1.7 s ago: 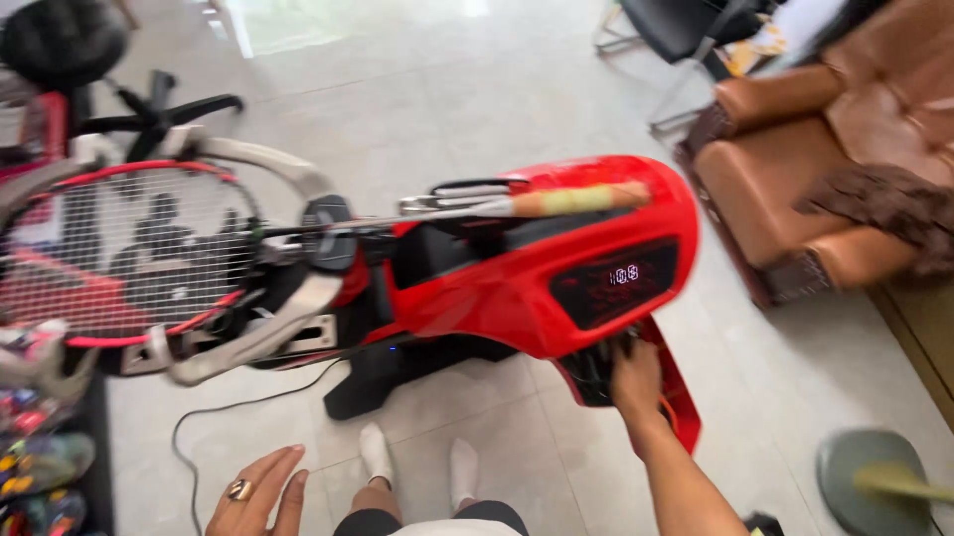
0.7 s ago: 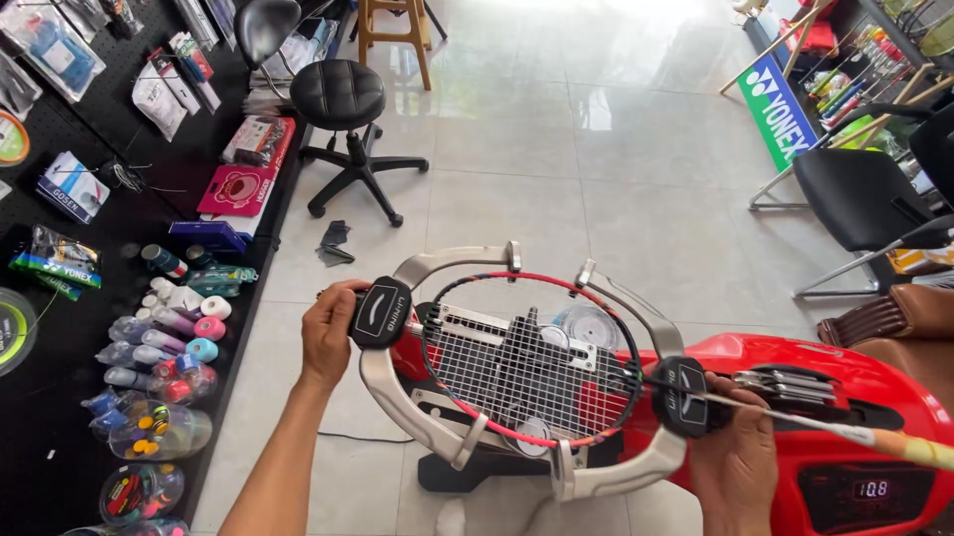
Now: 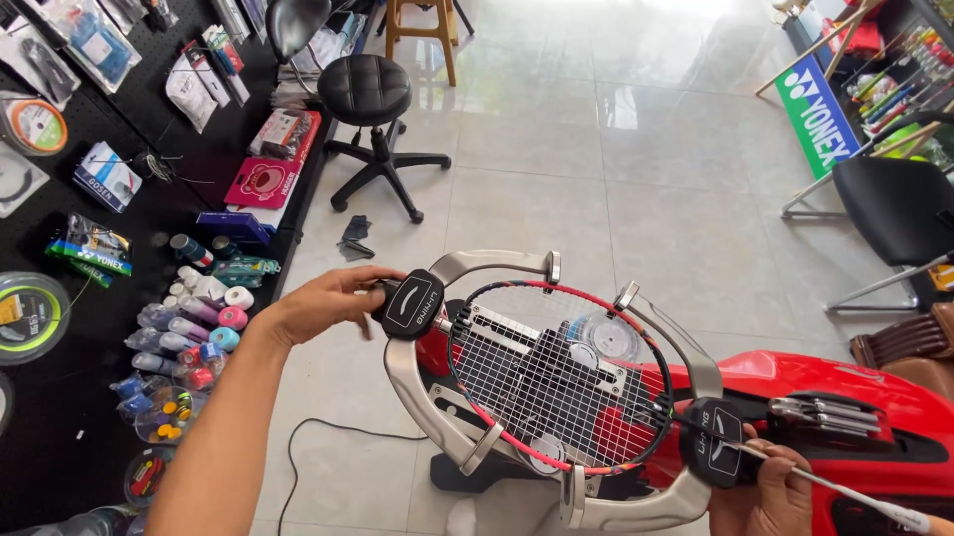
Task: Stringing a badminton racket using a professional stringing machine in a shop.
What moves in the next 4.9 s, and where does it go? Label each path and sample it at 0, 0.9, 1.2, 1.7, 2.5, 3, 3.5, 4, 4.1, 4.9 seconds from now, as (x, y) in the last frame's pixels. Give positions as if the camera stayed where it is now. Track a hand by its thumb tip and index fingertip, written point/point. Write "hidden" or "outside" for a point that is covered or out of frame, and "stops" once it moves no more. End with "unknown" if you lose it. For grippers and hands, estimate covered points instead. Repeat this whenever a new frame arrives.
stringing machine turntable with silver mounting arms: (552, 387) (561, 389) (549, 387) (560, 389) (571, 388) stops
left hand: (387, 296)/(409, 285) (411, 264)/(418, 282) (476, 271)/(460, 281) (487, 279)/(473, 311) (484, 285)/(470, 318) (482, 289)/(466, 327) (486, 287)/(467, 327) (490, 288)/(471, 323) (489, 287)/(474, 318) (346, 283)/(360, 251)
right hand: (784, 466)/(774, 463) (785, 491)/(771, 485) (759, 508)/(756, 458) (723, 509)/(716, 474) (702, 527)/(750, 461) (728, 508)/(722, 463) (733, 502)/(733, 459) (768, 506)/(783, 452) (807, 510)/(778, 460) (907, 490)/(840, 476)

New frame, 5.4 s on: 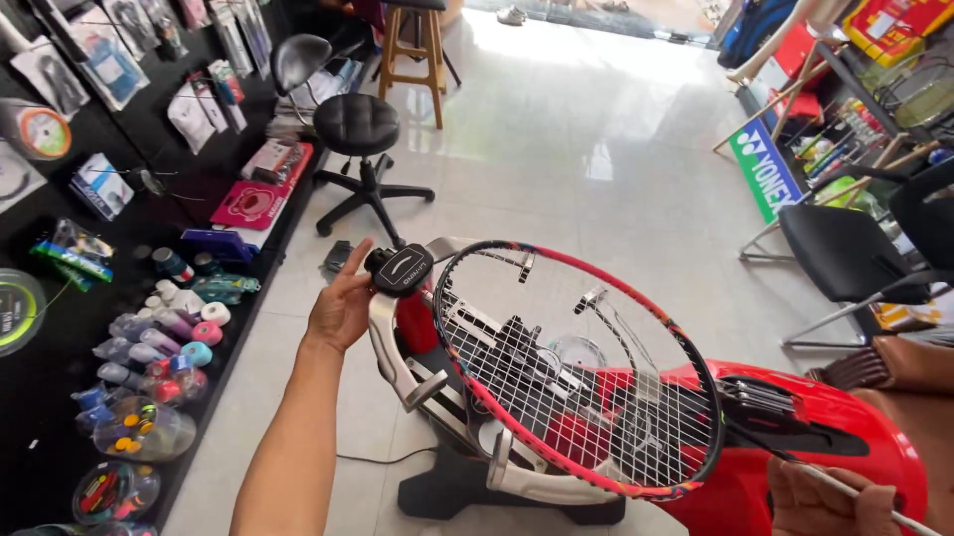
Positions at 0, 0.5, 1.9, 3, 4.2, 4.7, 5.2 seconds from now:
red and black badminton racket: (575, 369) (561, 351) outside outside outside outside outside
left hand: (365, 272)/(375, 242) (387, 257)/(397, 251) outside outside outside outside outside
right hand: (883, 510)/(830, 491) (881, 488)/(824, 478) outside outside outside outside unknown

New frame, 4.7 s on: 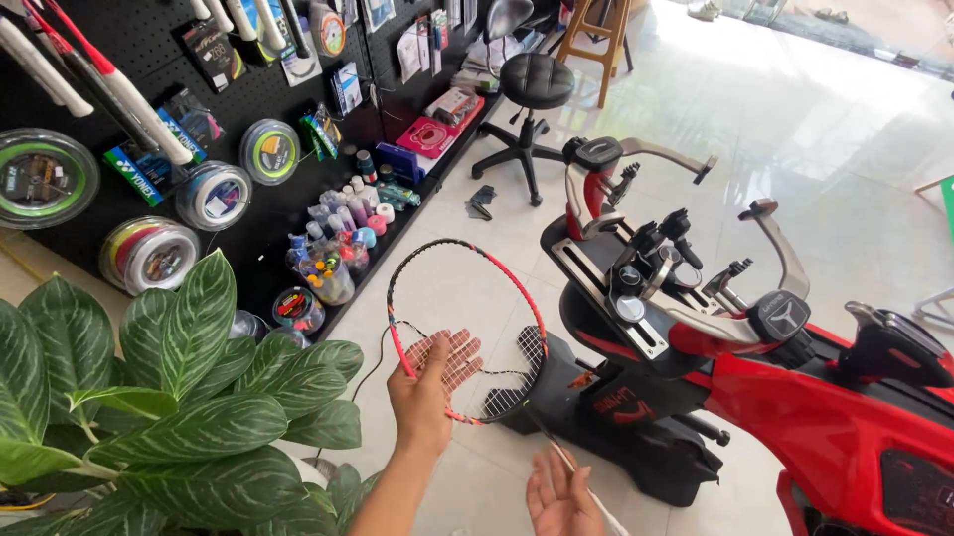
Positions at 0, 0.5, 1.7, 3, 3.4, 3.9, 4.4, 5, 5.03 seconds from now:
red and black badminton racket: (467, 331) (428, 245) (429, 263) (400, 319) (412, 323) (412, 326) (412, 328) (412, 322) (414, 319)
left hand: (438, 337)/(443, 326) (379, 242)/(387, 240) (458, 376)/(459, 356) (356, 297)/(360, 288) (393, 319)/(353, 292) (393, 322)/(353, 297) (394, 323)/(354, 296) (391, 328)/(355, 299) (391, 331)/(356, 301)

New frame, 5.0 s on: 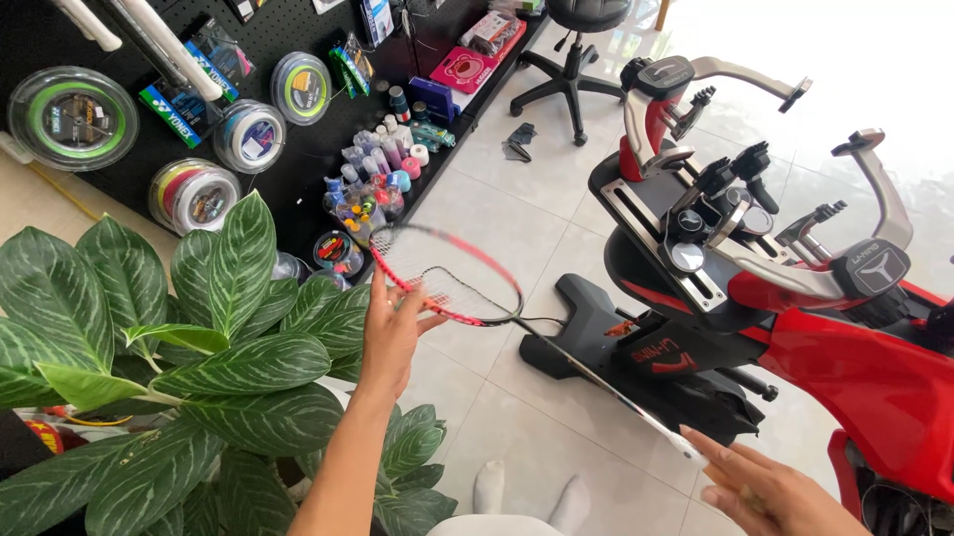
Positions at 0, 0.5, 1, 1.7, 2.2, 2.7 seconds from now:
red and black badminton racket: (446, 275) (406, 275) (405, 279) (404, 274) hidden hidden
left hand: (421, 289)/(382, 257) (371, 276)/(396, 265) (370, 277)/(390, 268) (372, 275)/(390, 266) (266, 141)/(331, 116) (271, 2)/outside
right hand: (699, 492)/(682, 428) (653, 478)/(634, 429) (643, 483)/(626, 433) (640, 482)/(626, 435) unknown

